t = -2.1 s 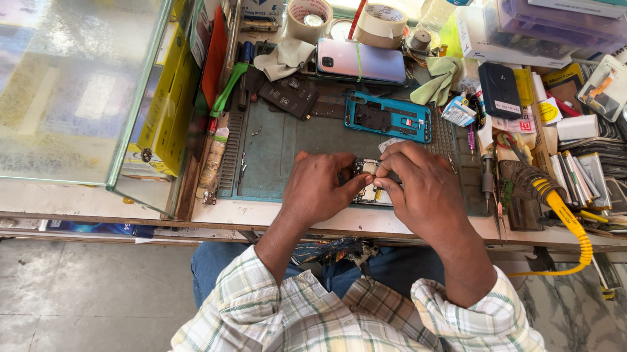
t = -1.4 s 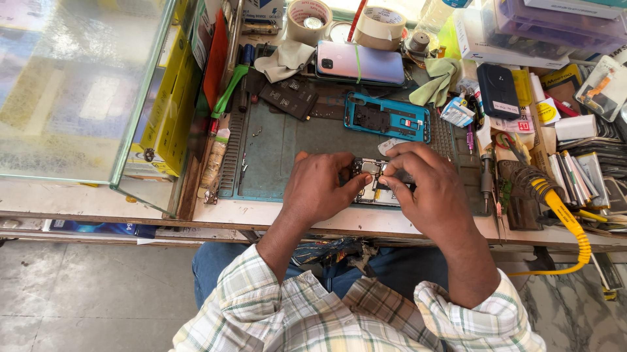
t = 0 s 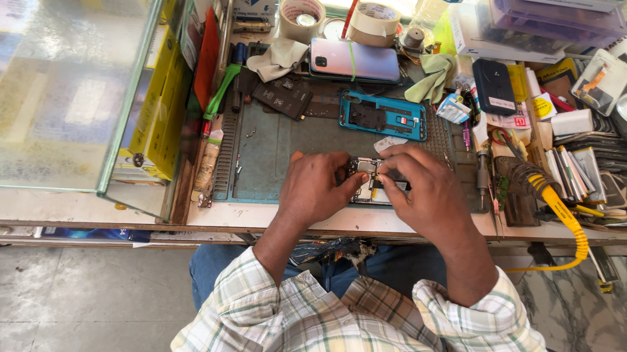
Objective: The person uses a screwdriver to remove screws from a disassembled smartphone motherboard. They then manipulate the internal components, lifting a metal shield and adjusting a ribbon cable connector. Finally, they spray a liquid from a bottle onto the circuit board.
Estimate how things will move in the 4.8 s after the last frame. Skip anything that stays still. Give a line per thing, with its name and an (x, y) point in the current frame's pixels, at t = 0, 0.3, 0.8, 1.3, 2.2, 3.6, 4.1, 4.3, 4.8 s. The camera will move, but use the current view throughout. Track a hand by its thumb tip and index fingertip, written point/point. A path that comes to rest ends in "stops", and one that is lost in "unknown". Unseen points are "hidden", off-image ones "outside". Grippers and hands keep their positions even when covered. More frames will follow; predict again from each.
right hand: (381, 179)/(387, 169) (379, 178)/(378, 164) (373, 176)/(373, 166) (370, 177)/(374, 165) (377, 176)/(380, 163) (396, 185)/(397, 171) (377, 186)/(381, 178) stops

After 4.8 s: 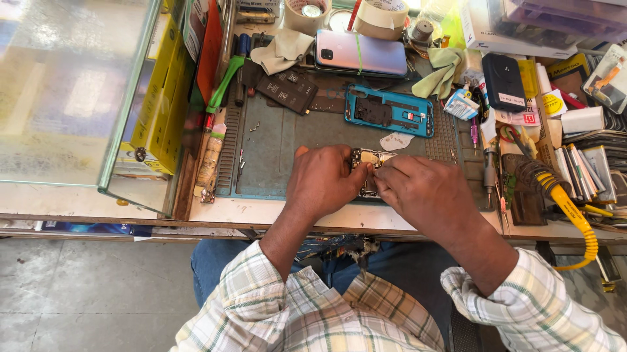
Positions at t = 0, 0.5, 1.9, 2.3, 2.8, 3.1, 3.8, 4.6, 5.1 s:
left hand: (367, 167)/(348, 176) (366, 165)/(348, 175) (370, 167)/(350, 178) (371, 166)/(350, 178) (370, 167)/(349, 178) (370, 167)/(349, 178) (369, 168)/(349, 178) (375, 174)/(348, 179) (373, 181)/(348, 177)
right hand: (377, 184)/(382, 174) (379, 183)/(384, 177) (413, 192)/(419, 164) (411, 193)/(419, 175) (392, 189)/(402, 172) (396, 187)/(401, 172) (397, 179)/(400, 170) (397, 179)/(396, 165) (394, 177)/(382, 162)

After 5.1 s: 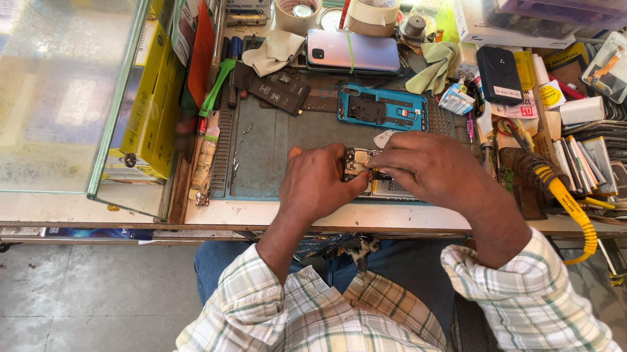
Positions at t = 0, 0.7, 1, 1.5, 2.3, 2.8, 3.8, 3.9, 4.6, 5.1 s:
right hand: (388, 175)/(375, 161) (396, 167)/(365, 161) (390, 168)/(372, 165) (383, 173)/(362, 160) (382, 173)/(365, 159) (386, 175)/(370, 163) (379, 166)/(367, 144) (381, 165)/(376, 147) (381, 155)/(378, 146) (381, 152)/(378, 144)

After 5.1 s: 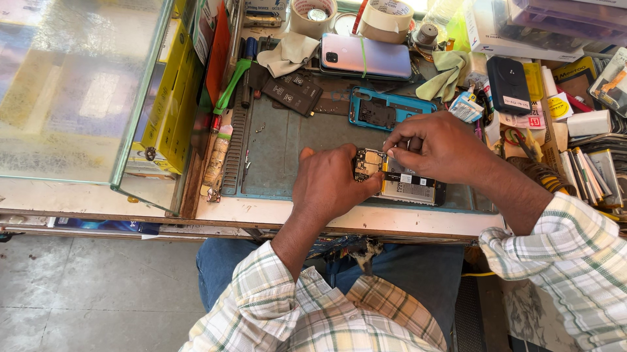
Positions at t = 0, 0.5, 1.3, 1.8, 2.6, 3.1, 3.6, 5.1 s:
left hand: (378, 181)/(354, 173) (379, 182)/(354, 173) (380, 170)/(357, 172) (377, 171)/(358, 176) (376, 172)/(355, 177) (378, 173)/(355, 177) (377, 173)/(355, 177) (387, 207)/(375, 144)
right hand: (394, 157)/(391, 150) (392, 165)/(389, 152) (405, 201)/(404, 174) (425, 200)/(425, 173) (460, 192)/(463, 182) (465, 207)/(447, 188) (470, 205)/(458, 180) unknown

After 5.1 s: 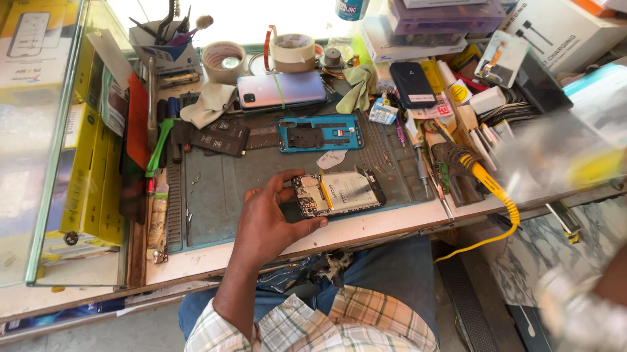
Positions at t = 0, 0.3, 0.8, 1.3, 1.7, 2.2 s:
clear spray bottle with white nozzle: hidden (428, 292) (374, 276) (367, 241) (365, 248) (376, 259)
left hand: (326, 226)/(301, 171) (334, 225)/(309, 171) (337, 220)/(302, 169) (343, 234)/(313, 178) stops

